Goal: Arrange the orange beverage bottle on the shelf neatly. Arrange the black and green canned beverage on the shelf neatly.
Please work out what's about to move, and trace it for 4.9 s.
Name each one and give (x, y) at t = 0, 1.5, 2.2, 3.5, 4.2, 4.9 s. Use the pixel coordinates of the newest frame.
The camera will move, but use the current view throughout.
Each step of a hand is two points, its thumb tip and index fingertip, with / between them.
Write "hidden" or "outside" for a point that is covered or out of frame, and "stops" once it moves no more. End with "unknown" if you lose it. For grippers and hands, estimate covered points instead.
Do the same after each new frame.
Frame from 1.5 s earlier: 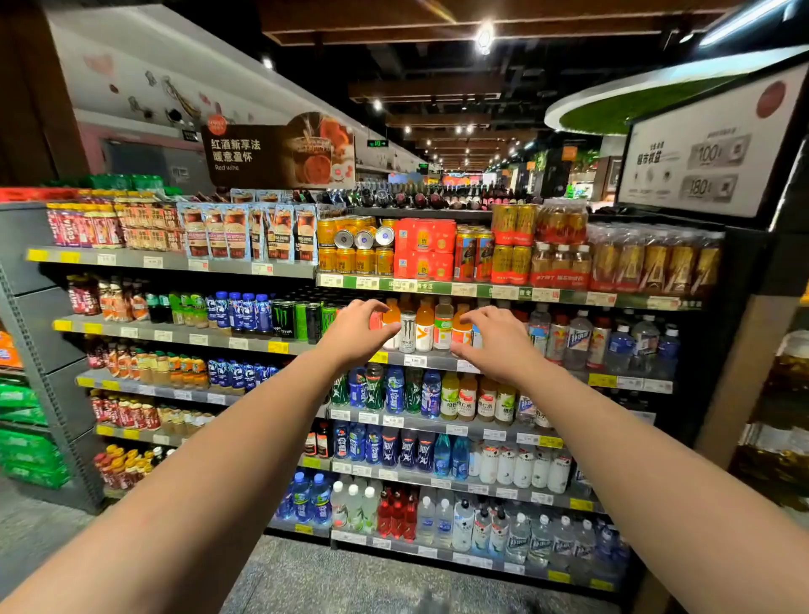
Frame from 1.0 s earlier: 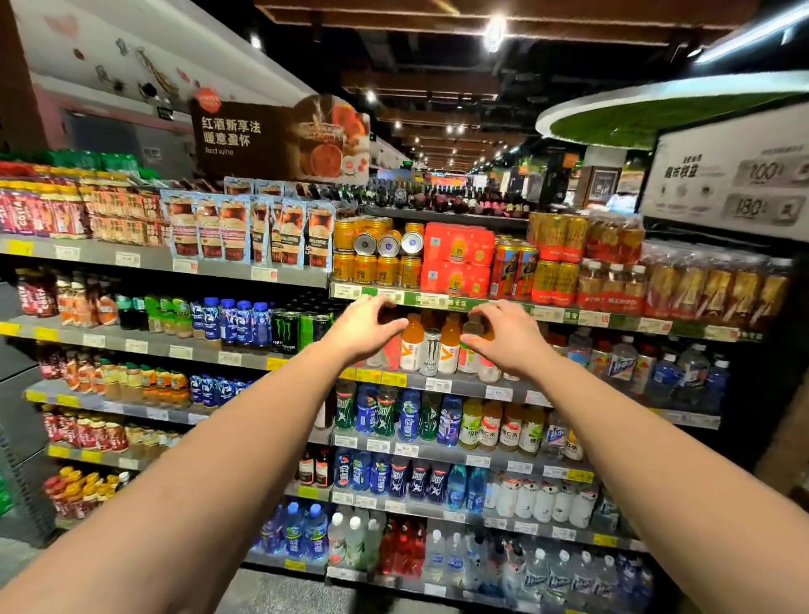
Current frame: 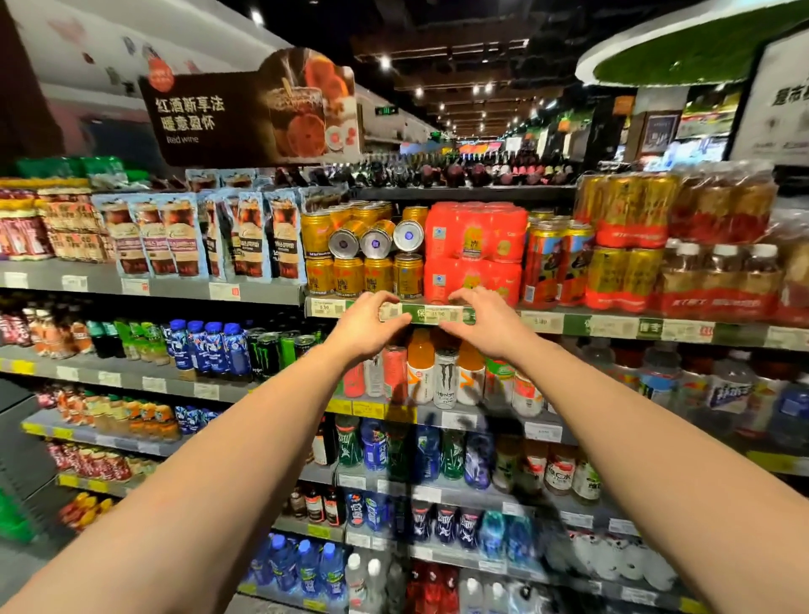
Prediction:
green Monster can: (288, 351) (288, 351) (288, 351) (295, 359) (265, 347) (239, 354)
black Monster can: (306, 346) (306, 346) (306, 346) (302, 354) (291, 350) (272, 345)
left hand: (409, 314)/(398, 300) (280, 364)/(274, 352) (290, 364)/(280, 343) (294, 369)/(288, 343) (270, 348)/(258, 329) (238, 352)/(226, 334)
right hand: (441, 323)/(450, 300) (291, 367)/(305, 354) (286, 362)/(312, 341) (292, 363)/(318, 341) (288, 361)/(308, 340) (274, 357)/(293, 337)

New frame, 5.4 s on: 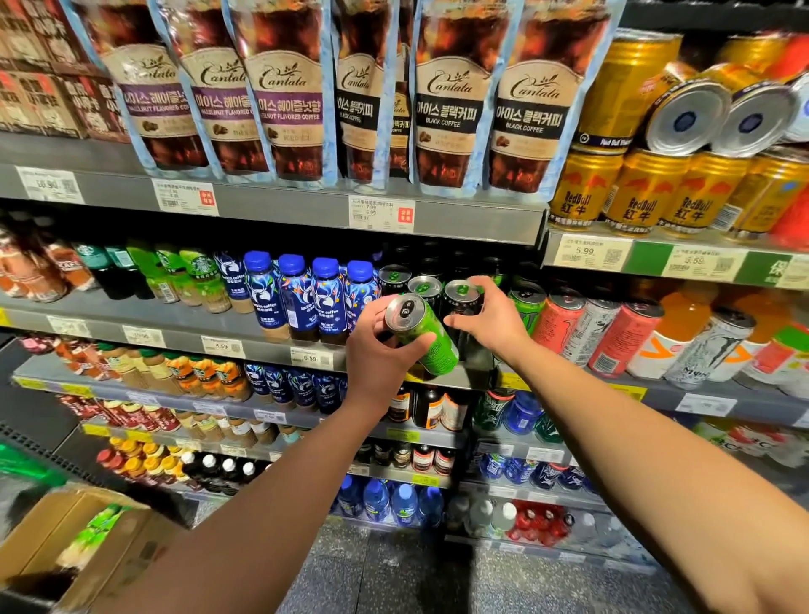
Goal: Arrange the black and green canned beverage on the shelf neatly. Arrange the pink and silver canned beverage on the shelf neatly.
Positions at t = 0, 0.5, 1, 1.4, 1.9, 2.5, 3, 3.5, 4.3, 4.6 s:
green Monster can: (423, 333) (487, 322) (492, 313) (494, 311) (488, 309) (483, 309) (481, 320) stops
pink Monster can: (556, 320) (556, 320) (556, 320) (556, 320) (556, 320) (556, 320) (556, 320) (556, 320) (613, 327) (634, 325)
silver Monster can: (589, 330) (589, 330) (589, 330) (589, 330) (589, 330) (589, 330) (589, 330) (589, 330) (599, 339) (634, 338)
left hand: (432, 337)/(405, 303) (511, 326)/(474, 300) (519, 313)/(476, 290) (522, 306)/(480, 285) (515, 310)/(479, 287) (511, 312)/(474, 288) (546, 329)/(534, 307) (570, 335)/(563, 310) (583, 339)/(564, 311) (584, 331)/(563, 301)
right hand: (444, 319)/(467, 284) (544, 319)/(539, 310) (560, 331)/(551, 325) (565, 324)/(571, 297) (570, 320)/(571, 308) (571, 324)/(568, 304) (584, 336)/(603, 304) (603, 335)/(610, 309) (597, 350)/(620, 321) (622, 343)/(653, 317)

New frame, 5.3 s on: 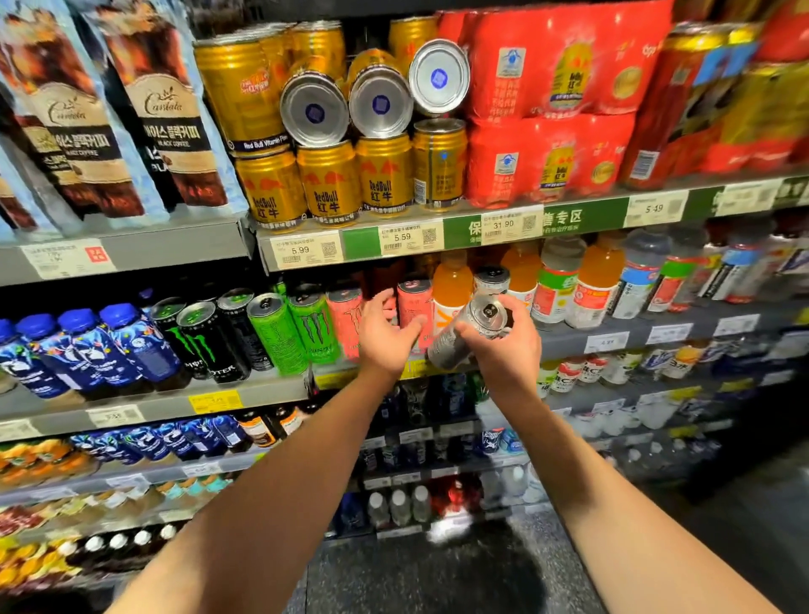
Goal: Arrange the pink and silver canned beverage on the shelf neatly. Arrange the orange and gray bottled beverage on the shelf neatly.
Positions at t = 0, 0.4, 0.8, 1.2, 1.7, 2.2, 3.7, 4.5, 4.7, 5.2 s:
silver Monster can: (469, 330) (487, 336) (474, 329) (441, 313) (418, 300) (411, 294) (421, 308) stops
pink Monster can: (416, 308) (418, 304) (401, 305) (392, 303) (384, 308) (382, 306) (393, 314) stops
orange drink bottle with V label: (451, 292) (451, 292) (451, 292) (451, 292) (451, 292) (451, 292) (451, 292) (469, 285) (478, 287) (482, 314)
white Monster can: (492, 281) (492, 281) (492, 281) (492, 281) (492, 281) (492, 281) (492, 281) (508, 304) (520, 301) (533, 304)
left hand: (422, 319)/(393, 296) (443, 305)/(406, 294) (421, 303)/(385, 290) (410, 308)/(375, 290) (404, 309)/(370, 297) (401, 306)/(364, 298) (485, 309)/(460, 276) (480, 297)/(451, 277) (490, 300)/(462, 277) (503, 319)/(469, 296)
right hand: (459, 325)/(484, 297) (478, 331)/(504, 310) (464, 326)/(487, 303) (427, 321)/(450, 286) (405, 302)/(426, 276) (404, 299)/(420, 283) (493, 306)/(507, 272) (501, 304)/(506, 282) (502, 309)/(520, 295) (501, 314)/(520, 284)

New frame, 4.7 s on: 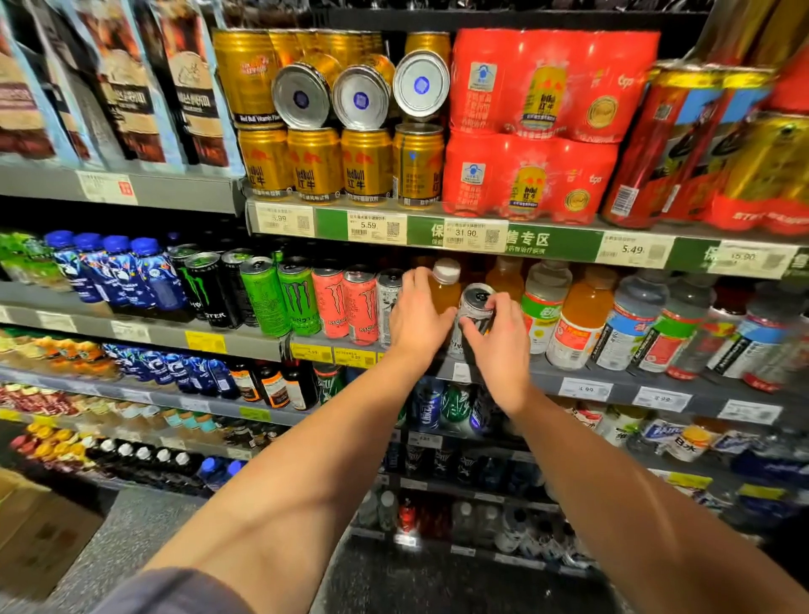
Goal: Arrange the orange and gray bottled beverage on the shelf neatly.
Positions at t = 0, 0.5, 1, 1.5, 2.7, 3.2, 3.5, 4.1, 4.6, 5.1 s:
orange drink bottle with V label: (444, 292) (441, 319) (382, 325) (367, 327) (464, 299) (466, 293) (468, 300) stops
white Monster can: (473, 313) (483, 317) (441, 304) (422, 305) (428, 303) stops
orange drink bottle with red label: (582, 319) (582, 319) (582, 319) (582, 319) (582, 319) (582, 319) (582, 319) (582, 319) (583, 315) (598, 330)
left hand: (454, 308)/(432, 280) (460, 328)/(434, 300) (401, 319)/(372, 309) (386, 326)/(358, 314) (486, 298)/(442, 285) (486, 291)/(445, 275) (493, 310)/(463, 293) (565, 316)/(534, 282) (570, 313)/(536, 296) (577, 328)/(529, 284)
right hand: (464, 319)/(484, 310) (462, 325)/(491, 301) (431, 309)/(450, 288) (411, 295)/(443, 284) (523, 324)/(521, 319) (520, 328)/(520, 323) (531, 331)/(536, 331) (574, 323)/(610, 305) (579, 326)/(608, 292) (572, 340)/(617, 319)

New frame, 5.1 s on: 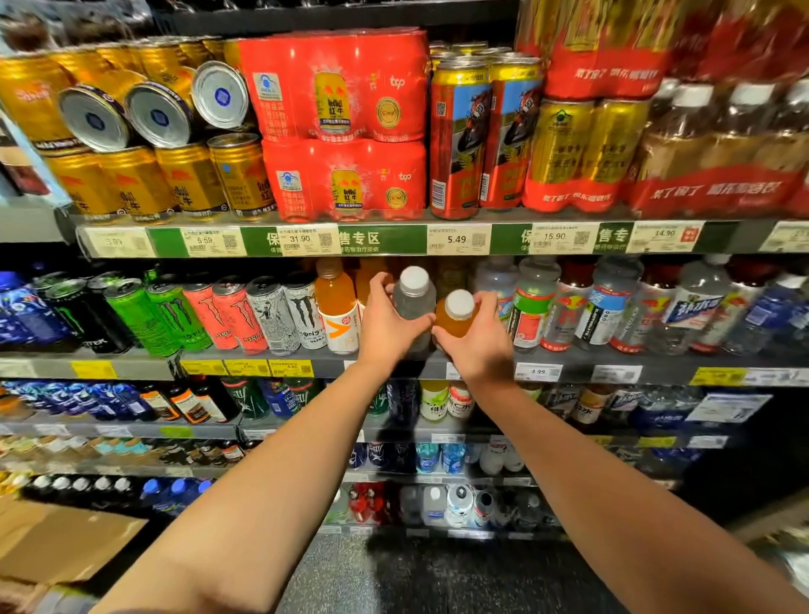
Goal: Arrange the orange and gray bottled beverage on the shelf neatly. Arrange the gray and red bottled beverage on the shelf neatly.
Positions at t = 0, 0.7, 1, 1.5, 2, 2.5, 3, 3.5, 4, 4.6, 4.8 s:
gray bottle with green and red label: (413, 304) (356, 325) (337, 334) (388, 333) (437, 312) (452, 301) stops
orange drink bottle with red label: (455, 317) (441, 313) (414, 305) (416, 295) stops
gray bottle with blue and red label: (496, 284) (496, 284) (496, 284) (496, 284) (496, 284) (496, 284) (496, 284) (496, 284) (498, 287) (494, 307) (501, 311)
left hand: (436, 317)/(392, 278) (360, 322)/(332, 311) (339, 328)/(311, 314) (392, 338)/(362, 313) (458, 308)/(415, 292) (476, 298)/(432, 279) (476, 289)/(436, 284) (493, 322)/(470, 295) (524, 297)/(492, 287) (527, 316)/(477, 293) (529, 326)/(491, 298)
right hand: (432, 329)/(473, 304) (425, 315)/(451, 295) (398, 301)/(427, 292) (420, 292)/(438, 298) (493, 319)/(494, 343) (502, 320)/(507, 324) (499, 323)/(509, 319) (509, 326)/(532, 313) (525, 302)/(551, 282) (525, 313)/(564, 280) (529, 318)/(564, 287)

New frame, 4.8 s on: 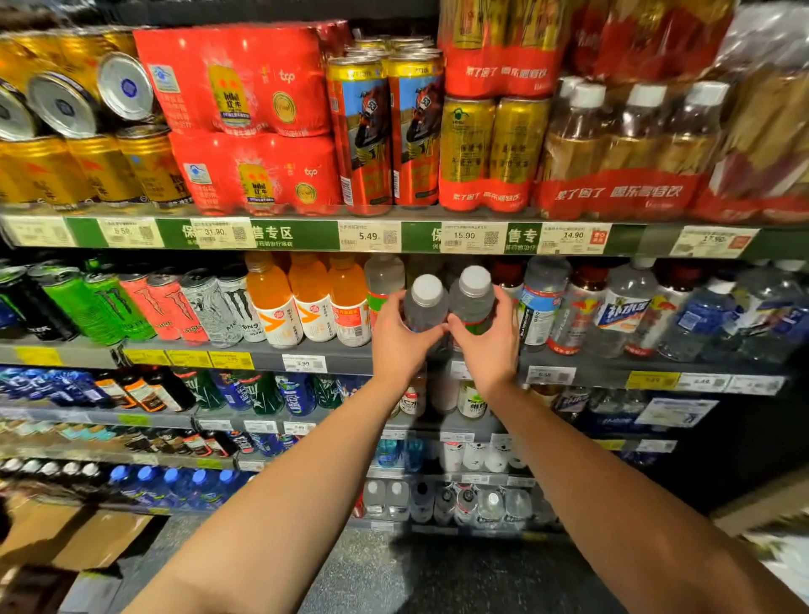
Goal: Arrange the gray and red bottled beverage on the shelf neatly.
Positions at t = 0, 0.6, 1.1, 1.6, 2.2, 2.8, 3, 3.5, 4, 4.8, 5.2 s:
gray bottle with blue and red label: (426, 309) (363, 332) (346, 334) (422, 327) (470, 302) (475, 292) stops
gray bottle with green and red label: (471, 304) (435, 298) (419, 298) (434, 288) stops
red-capped drink bottle: (508, 277) (508, 277) (508, 277) (508, 277) (508, 277) (508, 277) (508, 277) (508, 289) (514, 307) (469, 324) (453, 327)
gray bottle with blue and red label: (540, 305) (540, 305) (540, 305) (540, 305) (540, 305) (540, 305) (540, 305) (542, 301) (559, 300) (521, 301) (501, 295)
left hand: (450, 324)/(416, 295) (378, 331)/(348, 318) (361, 338)/(335, 320) (441, 333)/(410, 312) (489, 307)/(444, 296) (488, 302)/(448, 284) (504, 308)/(477, 287) (515, 318)/(489, 281) (535, 329)/(498, 295) (483, 317)/(452, 312) (462, 320)/(434, 315)
right hand: (451, 317)/(490, 287) (416, 312)/(442, 286) (408, 317)/(420, 296) (472, 330)/(479, 313) (502, 327)/(502, 319) (541, 315)/(552, 300) (541, 313)/(578, 280) (535, 298)/(559, 289) (540, 313)/(585, 284) (509, 293)/(534, 280) (493, 320)/(513, 296)

